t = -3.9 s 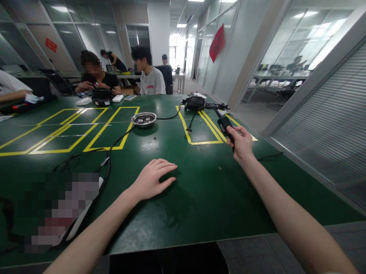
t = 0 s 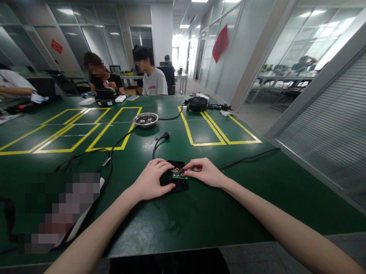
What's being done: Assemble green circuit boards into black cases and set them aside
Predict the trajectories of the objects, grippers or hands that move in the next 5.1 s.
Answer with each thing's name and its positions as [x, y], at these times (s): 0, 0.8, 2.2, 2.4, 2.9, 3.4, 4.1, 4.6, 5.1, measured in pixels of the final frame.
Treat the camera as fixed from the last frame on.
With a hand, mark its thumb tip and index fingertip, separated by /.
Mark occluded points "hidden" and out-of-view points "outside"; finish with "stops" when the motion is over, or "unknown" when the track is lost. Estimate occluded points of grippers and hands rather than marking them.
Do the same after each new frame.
green circuit board with power cord: [179, 173] [175, 173] [177, 180] stops
black case lid: [177, 164] [177, 164] [177, 164] [177, 164] [177, 164] [174, 164] [175, 168] [175, 169] [175, 171]
left hand: [173, 186]/[176, 170] [173, 182]/[172, 169] [166, 181]/[168, 183] [166, 178]/[164, 184] [164, 178]/[167, 185] [165, 165]/[168, 161] [167, 169]/[165, 170] [166, 171]/[164, 172] [164, 173]/[164, 174]
right hand: [182, 174]/[181, 172] [179, 174]/[176, 171] [187, 179]/[186, 180] [189, 180]/[187, 183] [189, 180]/[188, 185] [181, 168]/[180, 162] [183, 172]/[185, 166] [184, 171]/[184, 165] [184, 175]/[183, 169]

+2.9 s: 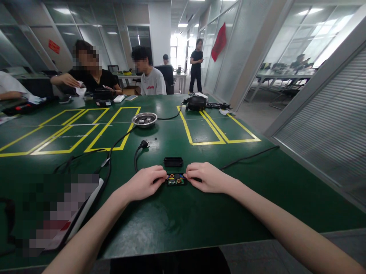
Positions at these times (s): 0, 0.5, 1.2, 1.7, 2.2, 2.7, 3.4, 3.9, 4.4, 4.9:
black case lid: [173, 162] [174, 163] [174, 167] [174, 169] [175, 171] [176, 177] [176, 178] [175, 174] [177, 168] [181, 173]
black case base: [176, 183] [176, 184] [176, 184] [176, 184] [176, 184] [176, 183] [176, 183] [175, 179] [177, 173] [182, 177]
left hand: [164, 178]/[167, 185] [164, 165]/[167, 161] [166, 169]/[164, 169] [165, 170]/[163, 171] [164, 173]/[164, 174] [169, 178]/[167, 175] [172, 183]/[172, 179] [174, 182]/[169, 177] [177, 173]/[171, 171] [174, 179]/[180, 169]
right hand: [188, 179]/[187, 184] [181, 167]/[180, 161] [182, 171]/[184, 165] [183, 171]/[184, 165] [183, 174]/[183, 168] [183, 185]/[183, 177] [182, 188]/[180, 178] [179, 178]/[178, 174] [181, 172]/[174, 159] [182, 166]/[187, 162]

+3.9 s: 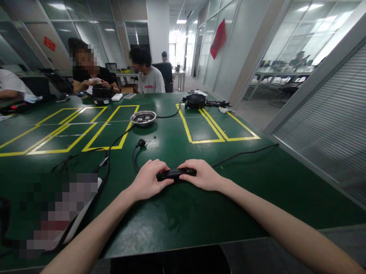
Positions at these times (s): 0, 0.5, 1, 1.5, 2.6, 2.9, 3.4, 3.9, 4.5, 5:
black case lid: [174, 173] [176, 167] [180, 171] [176, 173] [235, 124] [224, 136] [234, 134] [239, 130] [243, 130] [234, 132]
black case base: [174, 177] [176, 171] [181, 176] [176, 178] [234, 127] [223, 139] [233, 138] [234, 137] [235, 137] [232, 139]
left hand: [173, 180]/[168, 176] [176, 172]/[170, 170] [174, 178]/[179, 168] [176, 179]/[178, 165] [178, 180]/[179, 179] [178, 182]/[179, 181] stops
right hand: [179, 177]/[177, 172] [180, 170]/[173, 157] [181, 165]/[186, 161] [182, 179]/[176, 173] [232, 126]/[241, 131] [223, 140]/[228, 140] [231, 138]/[237, 138] [236, 133]/[239, 135] [232, 137]/[242, 128] [234, 138]/[236, 134]

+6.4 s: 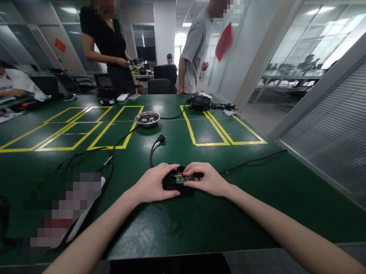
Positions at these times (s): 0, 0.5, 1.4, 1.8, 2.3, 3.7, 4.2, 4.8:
green circuit board with power cord: [183, 178] [180, 177] [180, 174] [179, 171] [180, 180] [179, 177] stops
black case base: [184, 190] [182, 190] [181, 185] [181, 185] [181, 185] [180, 181] stops
left hand: [177, 193]/[181, 167] [177, 194]/[181, 169] [170, 173]/[172, 172] [170, 171]/[169, 172] [171, 181]/[171, 184] [167, 178]/[168, 182] [166, 167]/[168, 166] [167, 166]/[167, 167]
right hand: [182, 184]/[183, 179] [180, 179]/[180, 178] [182, 179]/[176, 173] [185, 170]/[182, 169] [187, 181]/[186, 182] [192, 178]/[192, 181] [186, 167]/[184, 165] [186, 168]/[188, 165]

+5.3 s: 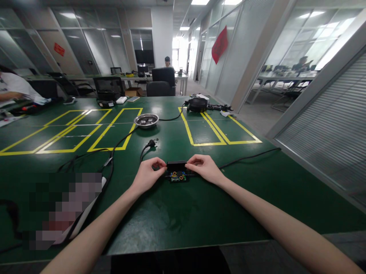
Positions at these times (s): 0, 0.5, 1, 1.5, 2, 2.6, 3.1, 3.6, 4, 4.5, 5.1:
black case lid: [176, 167] [177, 167] [176, 167] [177, 173] [179, 174] [181, 174] [179, 173] [182, 172] [182, 176] [217, 131] [226, 136]
black case base: [178, 180] [178, 180] [178, 180] [178, 180] [179, 179] [181, 179] [180, 177] [182, 177] [182, 181] [216, 135] [225, 138]
left hand: [166, 167]/[166, 168] [166, 168]/[166, 169] [166, 168]/[167, 170] [166, 173]/[167, 177] [175, 176]/[172, 174] [182, 181]/[169, 181] [179, 179]/[182, 167] [182, 181]/[180, 171] [181, 183]/[182, 168] [173, 174]/[179, 160] [174, 177]/[179, 176]
right hand: [183, 166]/[187, 167] [184, 166]/[187, 167] [184, 166]/[187, 167] [185, 176]/[187, 171] [182, 180]/[181, 175] [180, 188]/[182, 179] [181, 168]/[180, 174] [182, 177]/[180, 171] [182, 189]/[180, 180] [218, 133]/[222, 138] [226, 140]/[228, 139]

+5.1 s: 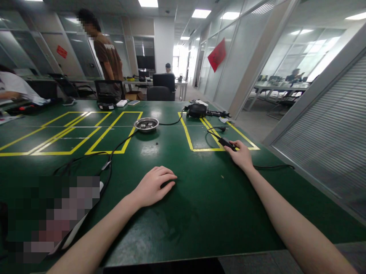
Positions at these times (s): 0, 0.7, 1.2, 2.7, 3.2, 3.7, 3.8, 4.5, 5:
green circuit board with power cord: hidden [232, 144] [233, 143] [180, 179] [176, 183] [176, 179] [176, 180] [175, 188] [175, 186]
black case lid: [225, 142] [234, 139] [238, 142] [179, 172] [176, 170] stops
black case base: [224, 145] [229, 147] [229, 146] [179, 197] [178, 198] [178, 194] stops
left hand: [174, 183]/[178, 182] [174, 183]/[178, 182] [174, 183]/[178, 182] [174, 196]/[178, 175] [177, 198]/[177, 180] [168, 180]/[170, 177] [165, 181]/[167, 181] [165, 188]/[164, 189] [161, 188]/[163, 188]
right hand: [225, 146]/[227, 145] [236, 142]/[235, 139] [229, 146]/[242, 132] [185, 183]/[181, 176] [182, 184]/[175, 179] [181, 179]/[177, 176] [181, 178]/[178, 176] [186, 188]/[181, 188] [188, 186]/[186, 187]

